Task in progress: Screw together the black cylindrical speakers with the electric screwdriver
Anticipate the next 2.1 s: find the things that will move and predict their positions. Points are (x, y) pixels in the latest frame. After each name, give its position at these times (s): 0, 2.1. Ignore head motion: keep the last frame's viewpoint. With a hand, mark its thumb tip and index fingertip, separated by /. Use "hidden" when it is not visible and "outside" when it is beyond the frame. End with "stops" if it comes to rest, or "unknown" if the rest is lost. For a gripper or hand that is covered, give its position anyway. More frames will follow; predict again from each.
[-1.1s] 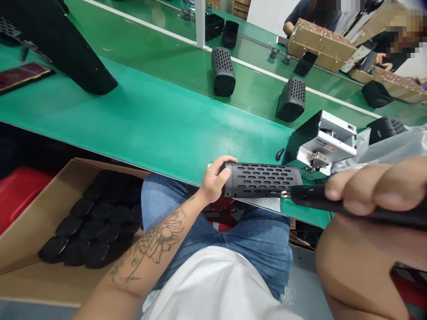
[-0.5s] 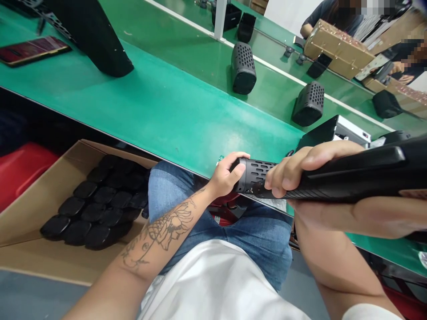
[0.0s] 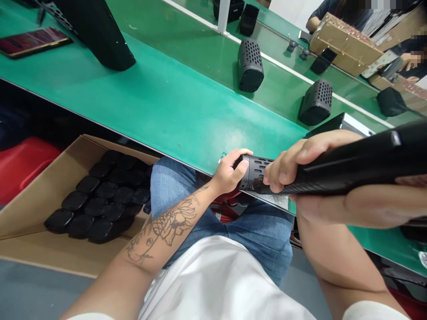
black electric screwdriver: (354, 167) outside
left hand: (248, 161)/(252, 156) (276, 194)/(283, 162)

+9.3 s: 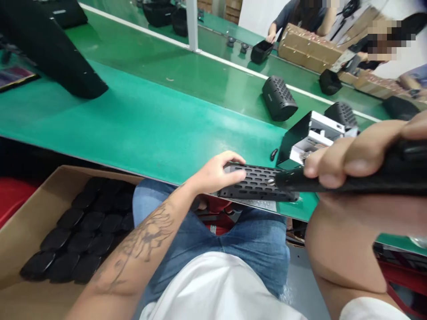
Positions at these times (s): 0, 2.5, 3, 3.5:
black electric screwdriver: (360, 176) hidden hidden (381, 197)
left hand: (245, 177)/(245, 167) (234, 178)/(247, 165) stops

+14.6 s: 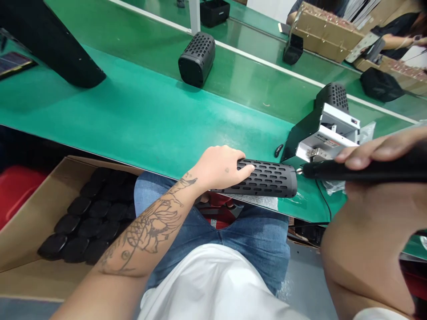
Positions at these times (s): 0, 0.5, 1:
left hand: (252, 166)/(243, 164) (245, 167)/(250, 160) (240, 165)/(242, 160)

